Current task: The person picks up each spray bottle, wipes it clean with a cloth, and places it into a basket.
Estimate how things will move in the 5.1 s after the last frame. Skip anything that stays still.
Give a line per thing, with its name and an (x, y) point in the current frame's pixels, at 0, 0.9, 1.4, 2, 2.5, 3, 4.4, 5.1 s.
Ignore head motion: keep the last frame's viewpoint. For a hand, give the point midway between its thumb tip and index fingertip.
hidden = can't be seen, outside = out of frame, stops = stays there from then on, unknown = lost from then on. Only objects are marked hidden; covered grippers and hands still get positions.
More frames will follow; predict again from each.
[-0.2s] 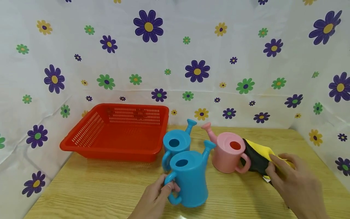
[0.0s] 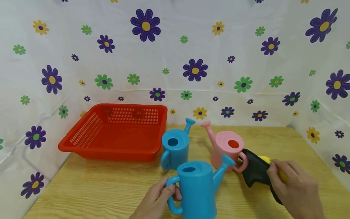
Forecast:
blue plastic watering can: (197, 190) (193, 184) (197, 178) (195, 177) (199, 170) (195, 170) (193, 177) (195, 177)
yellow and black cloth: (262, 170) (243, 181) (223, 178) (226, 174) (227, 181) (226, 187) (226, 181) (219, 171)
left hand: (171, 180) (167, 170) (175, 166) (177, 165) (176, 163) (170, 160) (169, 166) (172, 166)
right hand: (259, 163) (231, 171) (199, 171) (190, 176) (186, 196) (186, 207) (207, 165) (199, 164)

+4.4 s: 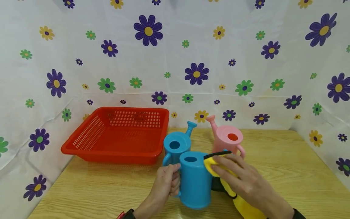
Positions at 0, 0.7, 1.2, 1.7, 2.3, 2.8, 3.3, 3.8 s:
blue plastic watering can: (195, 180) (197, 180) (195, 178) (189, 168) (187, 168) (188, 168) (191, 174) (192, 178)
yellow and black cloth: (229, 184) (221, 173) (220, 177) (225, 179) (224, 179) (223, 178) (220, 181) (216, 183)
left hand: (171, 168) (174, 168) (171, 168) (161, 162) (159, 162) (160, 163) (164, 166) (167, 169)
right hand: (209, 168) (201, 166) (197, 183) (192, 195) (197, 195) (199, 192) (200, 186) (201, 178)

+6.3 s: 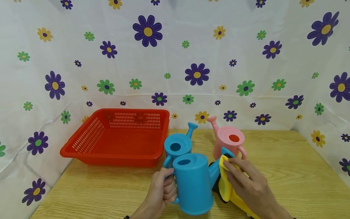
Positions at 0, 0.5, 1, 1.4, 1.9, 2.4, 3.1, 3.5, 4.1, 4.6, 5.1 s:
blue plastic watering can: (193, 184) (194, 181) (194, 179) (193, 172) (189, 164) (187, 170) (189, 161) (190, 159) (191, 162) (189, 165) (189, 166)
yellow and black cloth: (229, 187) (224, 187) (221, 186) (223, 188) (219, 188) (216, 193) (214, 188) (225, 187) (224, 188) (213, 192) (217, 192)
left hand: (165, 172) (165, 172) (165, 172) (165, 169) (159, 165) (157, 174) (161, 162) (162, 162) (162, 164) (161, 164) (161, 166)
right hand: (217, 166) (212, 171) (207, 177) (211, 175) (213, 173) (208, 182) (203, 173) (190, 189) (190, 194) (201, 178) (209, 172)

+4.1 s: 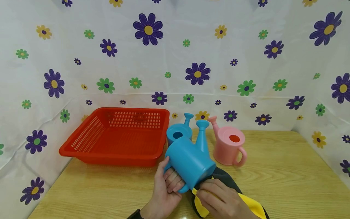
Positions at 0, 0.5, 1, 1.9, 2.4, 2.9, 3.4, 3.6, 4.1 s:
blue plastic watering can: (191, 162) (189, 165) (189, 166) (189, 161) (188, 161) (189, 162) (189, 167) (190, 173) (204, 181)
yellow and black cloth: (224, 189) (213, 193) (218, 193) (214, 193) (223, 190) (226, 189) (221, 195) (239, 186) (254, 165)
left hand: (161, 164) (161, 164) (161, 166) (159, 163) (158, 163) (159, 163) (159, 166) (167, 173) (180, 187)
right hand: (190, 195) (202, 179) (209, 173) (199, 182) (192, 191) (193, 194) (212, 177) (233, 161) (215, 155)

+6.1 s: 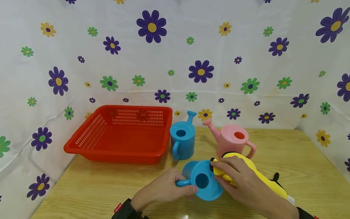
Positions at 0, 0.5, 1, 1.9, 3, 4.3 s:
blue plastic watering can: (203, 179) (203, 179) (199, 174) (199, 175) (199, 179) (216, 195)
yellow and black cloth: (247, 170) (245, 167) (237, 165) (236, 165) (249, 170) (235, 167)
left hand: (188, 185) (188, 186) (186, 180) (183, 183) (178, 192) (194, 211)
right hand: (206, 167) (204, 171) (206, 199) (208, 201) (229, 159) (204, 174)

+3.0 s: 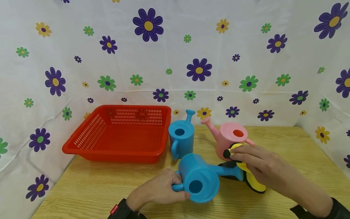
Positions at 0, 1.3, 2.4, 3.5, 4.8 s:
blue plastic watering can: (198, 178) (215, 193) (214, 193) (203, 176) (212, 191)
yellow and black cloth: (247, 169) (234, 165) (233, 165) (238, 175) (230, 164)
left hand: (177, 191) (192, 210) (193, 208) (183, 194) (192, 206)
right hand: (227, 158) (202, 173) (202, 177) (200, 197) (210, 168)

